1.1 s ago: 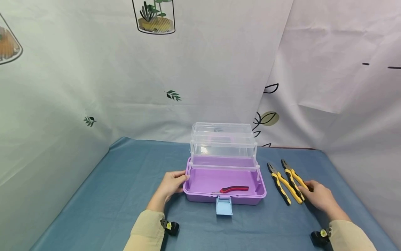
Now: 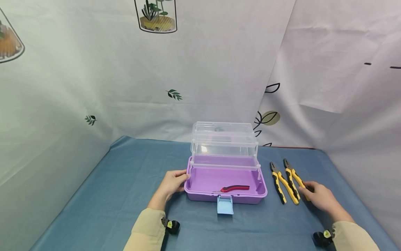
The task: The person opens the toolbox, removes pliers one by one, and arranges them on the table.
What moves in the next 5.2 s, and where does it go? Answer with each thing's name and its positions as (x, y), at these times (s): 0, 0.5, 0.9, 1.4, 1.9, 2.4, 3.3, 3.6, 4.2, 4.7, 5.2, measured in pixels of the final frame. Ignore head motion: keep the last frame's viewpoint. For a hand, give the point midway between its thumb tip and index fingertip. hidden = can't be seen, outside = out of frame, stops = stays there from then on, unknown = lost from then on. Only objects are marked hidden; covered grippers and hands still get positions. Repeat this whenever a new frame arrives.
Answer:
right hand: (301, 187) (299, 184) (294, 181) (287, 179) (281, 178) (272, 177) (259, 180) (255, 181) (247, 182) (239, 182) (236, 183)

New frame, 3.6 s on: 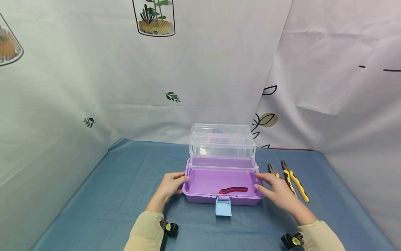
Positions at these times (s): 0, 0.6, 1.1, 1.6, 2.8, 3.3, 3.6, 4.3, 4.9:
right hand: (253, 182) (245, 183) (237, 184) (234, 185) (237, 196) (233, 193) stops

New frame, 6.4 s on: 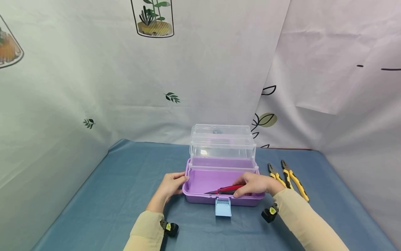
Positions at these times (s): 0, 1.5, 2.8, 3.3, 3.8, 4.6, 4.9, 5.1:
red and black pliers: (227, 190) (230, 180) (237, 176) (241, 174) (247, 172) (255, 171) (258, 171) (260, 171)
right hand: (231, 195) (238, 186) (245, 184) (250, 182) (257, 181) (265, 182) (267, 181) (270, 181)

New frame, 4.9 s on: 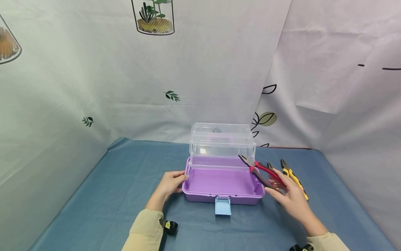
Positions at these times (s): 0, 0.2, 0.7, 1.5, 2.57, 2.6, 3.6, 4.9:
red and black pliers: (258, 170) (260, 170) (266, 170) (276, 169) (286, 172) (286, 172) (293, 172) (303, 172)
right hand: (267, 180) (270, 180) (276, 180) (285, 181) (296, 182) (296, 182) (303, 183) (314, 182)

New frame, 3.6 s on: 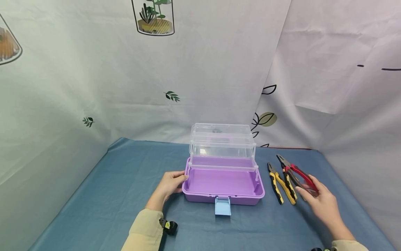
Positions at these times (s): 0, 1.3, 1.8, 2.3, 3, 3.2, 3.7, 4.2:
red and black pliers: (293, 172) (303, 172) (305, 174) (305, 176) stops
right hand: (303, 183) (314, 182) (316, 183) (314, 183) (312, 187) stops

